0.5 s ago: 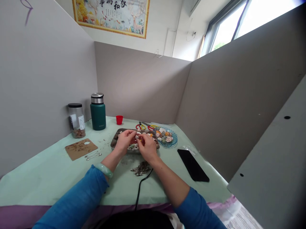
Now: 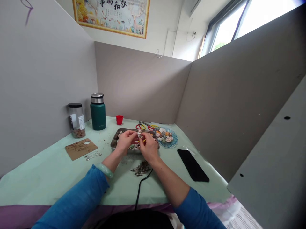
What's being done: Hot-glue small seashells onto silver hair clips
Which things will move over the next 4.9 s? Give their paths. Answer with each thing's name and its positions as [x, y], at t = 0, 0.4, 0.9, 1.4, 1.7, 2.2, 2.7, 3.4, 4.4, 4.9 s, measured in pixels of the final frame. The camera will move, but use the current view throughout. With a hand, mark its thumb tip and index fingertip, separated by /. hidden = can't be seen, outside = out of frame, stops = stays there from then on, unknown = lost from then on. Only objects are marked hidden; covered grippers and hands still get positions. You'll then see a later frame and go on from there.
right hand: [141, 138]/[140, 135] [138, 139]/[139, 137] [139, 139]/[137, 136] [145, 134]/[144, 130] [147, 132]/[144, 133] [147, 132]/[145, 131] [146, 132]/[145, 131] [146, 133]/[145, 131] [138, 154]/[137, 155] [152, 137]/[151, 138]

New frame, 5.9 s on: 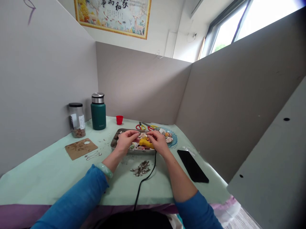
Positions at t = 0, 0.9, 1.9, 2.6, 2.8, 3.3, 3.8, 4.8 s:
yellow hot glue gun: [146, 143] [146, 143] [143, 141] [146, 138] [151, 128] [160, 129] [153, 132] [149, 135]
silver hair clip with shells: [140, 133] [142, 135] [139, 133] [136, 131] stops
left hand: [141, 133]/[139, 133] [143, 136]/[141, 136] [140, 134]/[138, 133] [137, 132]/[136, 132] [136, 131]/[135, 131] [136, 132]/[134, 132] [135, 131]/[134, 131] [134, 130]/[132, 130]
right hand: [149, 135]/[146, 136] [146, 137]/[144, 136] [144, 141]/[145, 138] [146, 141]/[147, 139] [151, 132]/[153, 131] [155, 128]/[153, 132] [149, 134]/[146, 142] [143, 139]/[143, 142]

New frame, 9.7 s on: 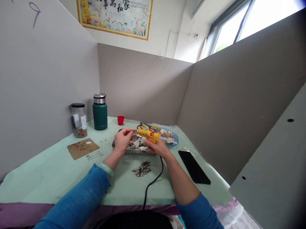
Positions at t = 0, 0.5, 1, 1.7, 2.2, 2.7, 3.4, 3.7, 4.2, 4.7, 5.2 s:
yellow hot glue gun: [151, 135] [152, 134] [144, 145] [139, 144] stops
small pale seashell: hidden hidden hidden hidden [152, 133] [141, 134] [136, 134] [137, 134] [139, 134] stops
right hand: [144, 139]/[148, 146] [146, 137]/[148, 144] [146, 143]/[149, 141] [164, 146]/[163, 145] [152, 136]/[153, 134] [142, 136]/[142, 134] [136, 140]/[135, 136] [138, 139]/[135, 136] [141, 137]/[140, 135] [141, 137]/[140, 134] unknown

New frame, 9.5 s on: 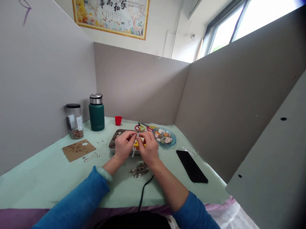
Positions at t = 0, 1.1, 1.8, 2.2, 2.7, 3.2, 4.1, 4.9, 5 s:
right hand: [139, 138]/[139, 135] [140, 137]/[139, 135] [139, 138]/[139, 135] [140, 138]/[139, 135] [139, 138]/[139, 135] [147, 134]/[144, 135] stops

